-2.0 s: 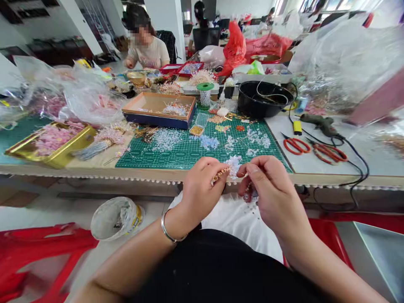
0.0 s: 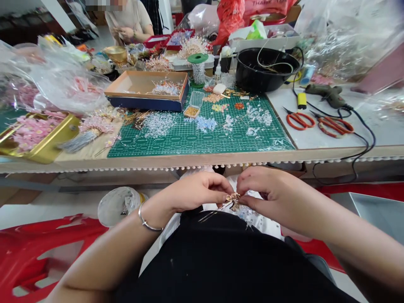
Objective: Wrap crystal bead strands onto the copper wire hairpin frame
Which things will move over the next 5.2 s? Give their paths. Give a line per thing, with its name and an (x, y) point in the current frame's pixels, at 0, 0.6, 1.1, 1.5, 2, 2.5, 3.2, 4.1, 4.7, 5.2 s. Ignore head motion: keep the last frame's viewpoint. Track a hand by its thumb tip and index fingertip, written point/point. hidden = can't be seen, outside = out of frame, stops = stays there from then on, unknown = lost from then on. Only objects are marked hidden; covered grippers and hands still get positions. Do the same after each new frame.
copper hairpin with blue crystal beads: (235, 202) (254, 190) (257, 178) (249, 184) (238, 145) (227, 142) (222, 135) (223, 138) (223, 140) (218, 140)
left hand: (232, 200)/(235, 202) (254, 188)/(247, 195) (245, 197)/(245, 201) (244, 189)/(248, 192) (236, 152)/(234, 160) (224, 150)/(235, 146) (217, 143)/(223, 138) (217, 149)/(224, 139) (219, 152)/(227, 143) (218, 150)/(224, 140)
right hand: (240, 197)/(240, 204) (251, 190)/(254, 195) (260, 177)/(262, 183) (259, 181)/(252, 185) (268, 159)/(254, 158) (232, 154)/(233, 157) (238, 163)/(245, 180) (232, 148)/(226, 157) (226, 145)/(232, 156) (223, 154)/(229, 170)

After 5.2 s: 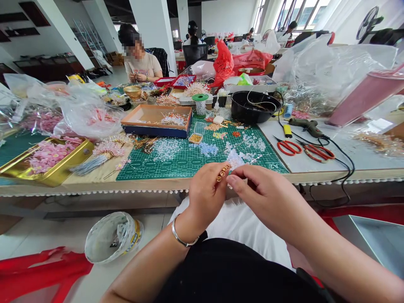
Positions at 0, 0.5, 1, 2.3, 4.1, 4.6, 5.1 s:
copper hairpin with blue crystal beads: (228, 167) (232, 168) (210, 137) (213, 137) hidden hidden (256, 193)
left hand: (228, 175)/(232, 167) (230, 172)/(234, 171) (204, 147)/(209, 142) (210, 147)/(215, 138) unknown
right hand: (233, 179)/(238, 192) (247, 183)/(237, 184) (267, 177)/(253, 156) (219, 142)/(219, 152) unknown

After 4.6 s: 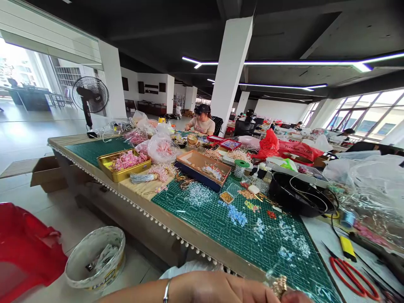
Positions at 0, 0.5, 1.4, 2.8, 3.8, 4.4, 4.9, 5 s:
copper hairpin with blue crystal beads: hidden outside (268, 300) (294, 239) (312, 257) (306, 266) (308, 270) (308, 271)

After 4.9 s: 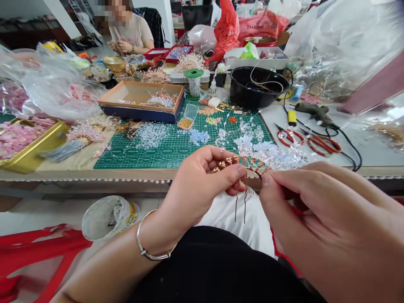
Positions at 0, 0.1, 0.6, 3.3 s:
copper hairpin with blue crystal beads: (251, 164) (252, 165) (254, 167) (252, 176)
left hand: (250, 167)/(234, 161) (250, 168)/(233, 162) (254, 171)/(238, 165) (262, 182)/(239, 175)

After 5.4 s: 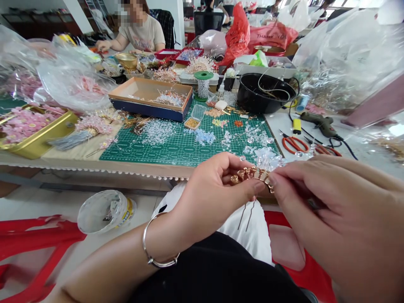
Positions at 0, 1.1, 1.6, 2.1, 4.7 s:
copper hairpin with blue crystal beads: (258, 172) (264, 171) (264, 175) (308, 210) (267, 65)
red-handled wire cutters: (324, 150) (324, 150) (324, 150) (324, 150) (339, 105)
left hand: (269, 182)/(251, 175) (271, 176)/(257, 178) (266, 181)/(260, 181) (296, 196)/(280, 199) (263, 66)/(260, 73)

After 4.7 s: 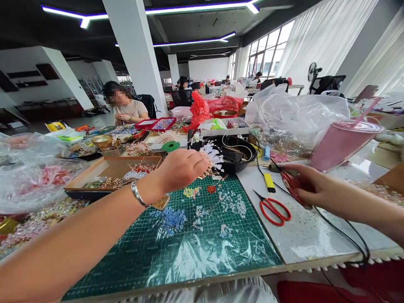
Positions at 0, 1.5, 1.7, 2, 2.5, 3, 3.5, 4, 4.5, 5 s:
copper hairpin with blue crystal beads: (208, 162) (211, 147) (209, 171) (202, 294) outside outside outside outside outside outside
red-handled wire cutters: (292, 185) (287, 188) (295, 198) (316, 224) stops
small blue crystal bead sprig: (225, 231) (225, 231) (225, 231) (225, 231) (225, 231) (231, 237) outside outside outside outside
left hand: (203, 166)/(206, 166) (208, 143)/(206, 149) (202, 169)/(200, 178) (192, 278)/(187, 296) outside outside outside outside outside outside
right hand: (288, 187)/(279, 171) (279, 185)/(285, 180) unknown

